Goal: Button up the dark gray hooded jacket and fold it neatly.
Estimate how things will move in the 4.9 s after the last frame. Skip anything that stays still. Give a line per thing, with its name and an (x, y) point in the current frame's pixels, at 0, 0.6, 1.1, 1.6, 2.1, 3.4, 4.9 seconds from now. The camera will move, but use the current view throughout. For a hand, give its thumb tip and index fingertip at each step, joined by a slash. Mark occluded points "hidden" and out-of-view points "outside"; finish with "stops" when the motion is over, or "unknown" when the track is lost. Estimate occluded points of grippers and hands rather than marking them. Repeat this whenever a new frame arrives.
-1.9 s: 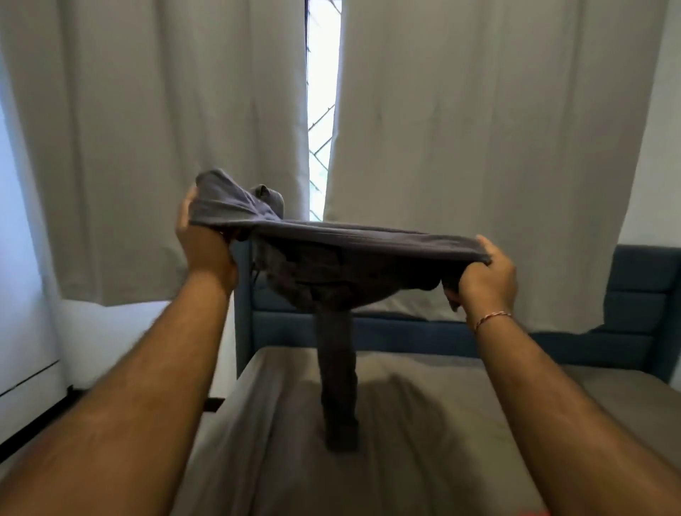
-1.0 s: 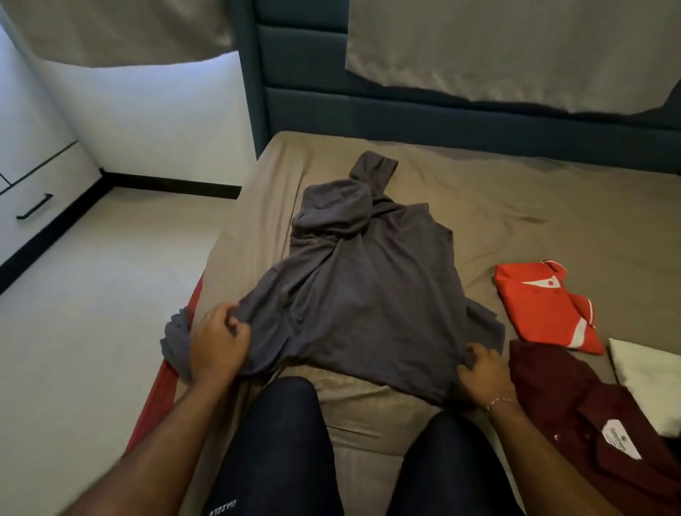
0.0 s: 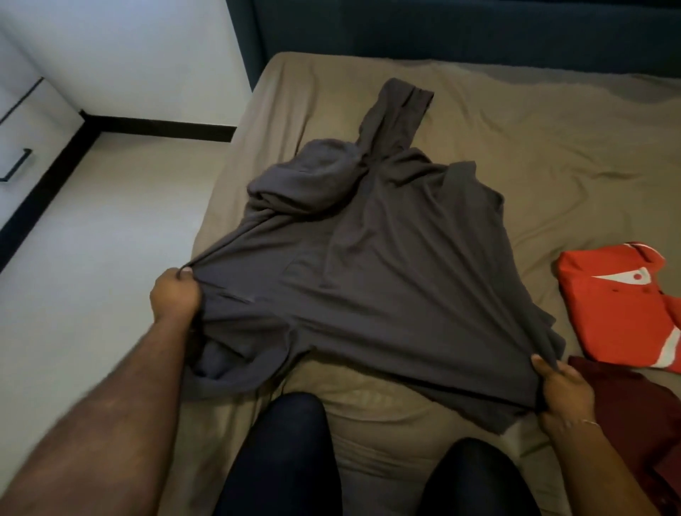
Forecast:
dark gray hooded jacket: (367, 271) (366, 281) (365, 282) (368, 293) (362, 280) (365, 319) (377, 256)
left hand: (183, 272)/(185, 286) (265, 353)/(264, 326) (245, 343)/(242, 340) (233, 357)/(234, 339) (242, 337)/(241, 322) (285, 368)/(291, 360) (2, 4)/(43, 49)
right hand: (530, 360)/(530, 360) (420, 416)/(434, 389) (456, 418)/(458, 417) (470, 430)/(478, 395) (470, 375)/(473, 370) (508, 482)/(487, 440) outside

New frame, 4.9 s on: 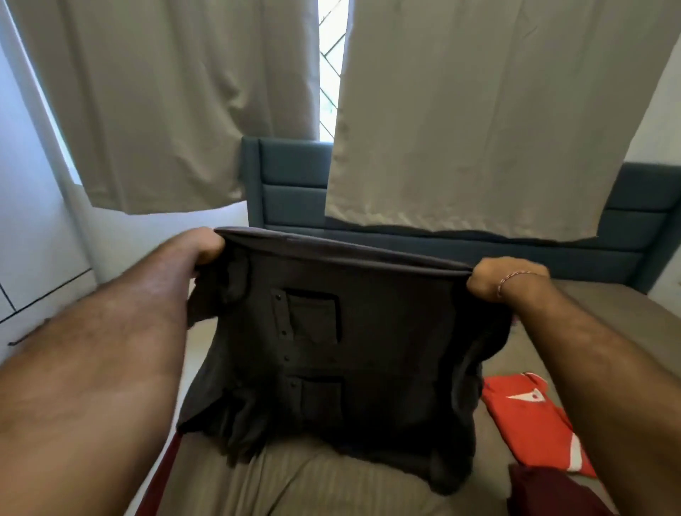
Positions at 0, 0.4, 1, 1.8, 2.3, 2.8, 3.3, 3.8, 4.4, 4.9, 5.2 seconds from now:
dark gray hooded jacket: (346, 346) (364, 281) (348, 252) (339, 415) (344, 378) (338, 375) (334, 378) (332, 384) (338, 380) (341, 371) (340, 366)
left hand: (210, 249)/(215, 262) (276, 165)/(280, 166) (209, 250)/(219, 240) outside/(224, 512) (249, 354)/(252, 342) (239, 380)/(230, 388) (282, 430)/(294, 438) (260, 399)/(242, 387) (304, 366)/(296, 367) (304, 361)/(296, 365) (301, 428)/(306, 400)
right hand: (475, 279)/(484, 282) (438, 214)/(431, 206) (473, 294)/(465, 267) outside (463, 427)/(459, 423) (346, 445)/(354, 425) (312, 446)/(306, 450) (376, 471)/(390, 475) (389, 458)/(399, 456) (437, 403)/(438, 393) (404, 451)/(402, 412)

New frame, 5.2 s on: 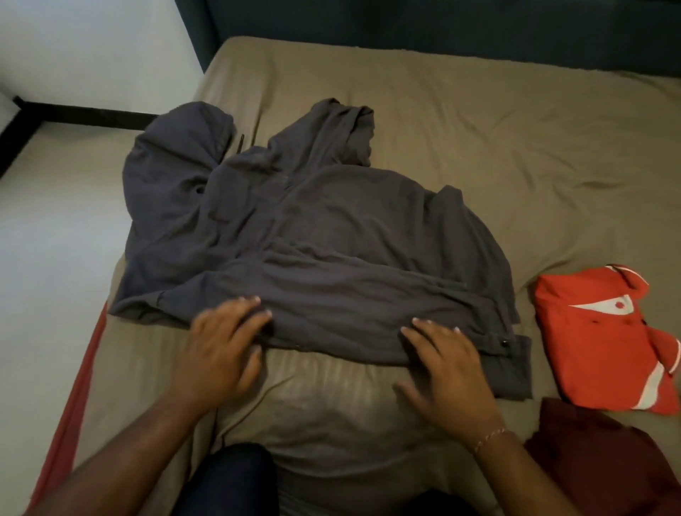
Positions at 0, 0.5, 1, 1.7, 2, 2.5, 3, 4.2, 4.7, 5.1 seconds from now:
dark gray hooded jacket: (319, 255) (316, 256) (290, 340) (287, 386) (312, 350) (324, 349) (304, 396) (240, 345) (260, 372) (262, 412)
left hand: (256, 348)/(261, 310) (198, 291)/(212, 263) (121, 441)/(150, 394) (173, 349)/(180, 328) (332, 271)/(352, 244) (283, 251)/(283, 244) (211, 346)/(206, 314) (281, 378)/(253, 337) (275, 375)/(262, 346) (281, 431)/(270, 426)
right hand: (403, 384)/(408, 330) (463, 340)/(441, 306) (471, 435)/(440, 392) (445, 388)/(442, 352) (428, 298)/(424, 269) (476, 323)/(491, 325) (497, 427)/(490, 405) (259, 260)/(291, 243) (361, 327)/(359, 318) (482, 417)/(482, 402)

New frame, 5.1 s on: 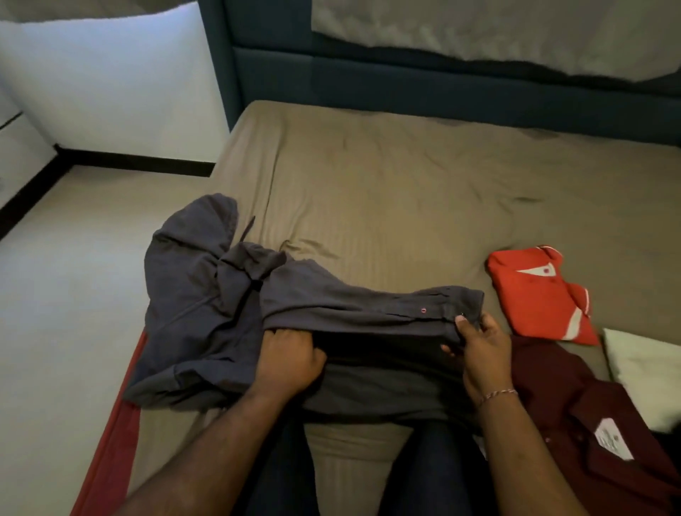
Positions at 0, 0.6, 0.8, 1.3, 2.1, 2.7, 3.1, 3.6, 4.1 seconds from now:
dark gray hooded jacket: (303, 330) (304, 330) (297, 335) (300, 335) (289, 323) (272, 325) (280, 322) (374, 309) (351, 304)
left hand: (315, 349)/(305, 349) (426, 367)/(427, 318) (428, 392)/(421, 337) (425, 417)/(430, 344) (442, 396)/(418, 320) (354, 340)/(344, 296) (372, 346)/(355, 311) (353, 331)/(339, 300) (380, 309)/(374, 301)
right hand: (457, 319)/(455, 309) (460, 362)/(483, 359) (460, 367)/(482, 363) (453, 381)/(462, 364) (423, 329)/(415, 300) (391, 340)/(397, 342) (390, 336)/(394, 327) (498, 311)/(515, 309) (418, 305)/(452, 298)

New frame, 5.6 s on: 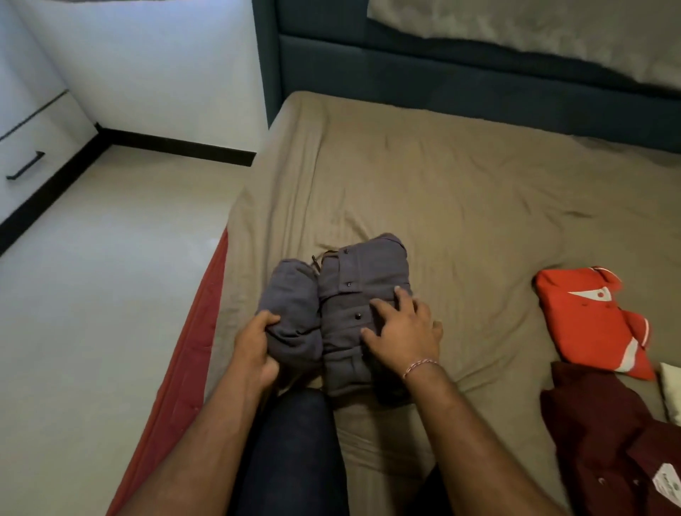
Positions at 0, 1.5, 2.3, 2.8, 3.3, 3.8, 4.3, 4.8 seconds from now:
dark gray hooded jacket: (340, 314) (408, 317) (503, 244) (492, 243) (496, 240) (492, 238) (487, 242) (487, 241)
left hand: (282, 322)/(290, 312) (401, 329)/(386, 329) (476, 229)/(447, 214) (467, 275)/(495, 226) (469, 274)/(489, 227) (464, 270)/(485, 232) (461, 276)/(479, 238) (457, 275)/(486, 226)
right hand: (361, 329)/(373, 302) (422, 360)/(423, 347) (510, 261)/(560, 241) (477, 270)/(518, 246) (474, 271)/(522, 246) (471, 271)/(515, 252) (470, 275)/(508, 255) (476, 265)/(519, 247)

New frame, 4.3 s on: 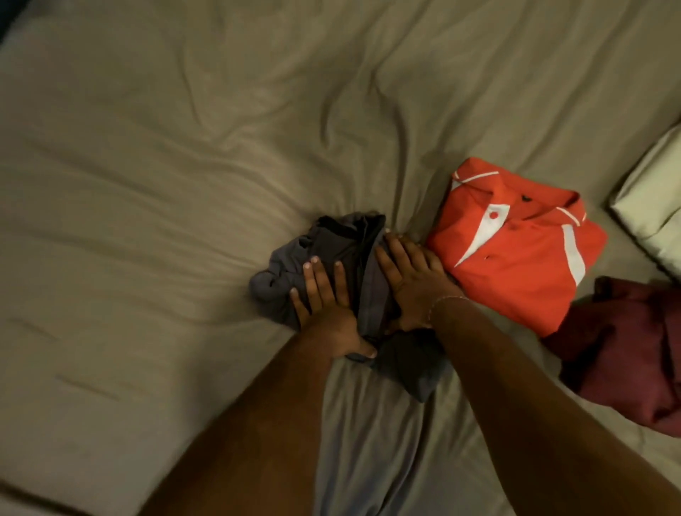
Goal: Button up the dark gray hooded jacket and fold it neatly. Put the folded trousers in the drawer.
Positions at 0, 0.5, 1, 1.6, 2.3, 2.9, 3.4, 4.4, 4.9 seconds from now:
dark gray hooded jacket: (356, 293) (366, 319) (385, 398) (385, 398) hidden hidden hidden hidden hidden
left hand: (385, 356)/(327, 261) (379, 358)/(325, 267) outside outside outside outside outside outside outside
right hand: (384, 332)/(378, 243) (385, 338)/(396, 267) outside outside outside outside outside outside outside

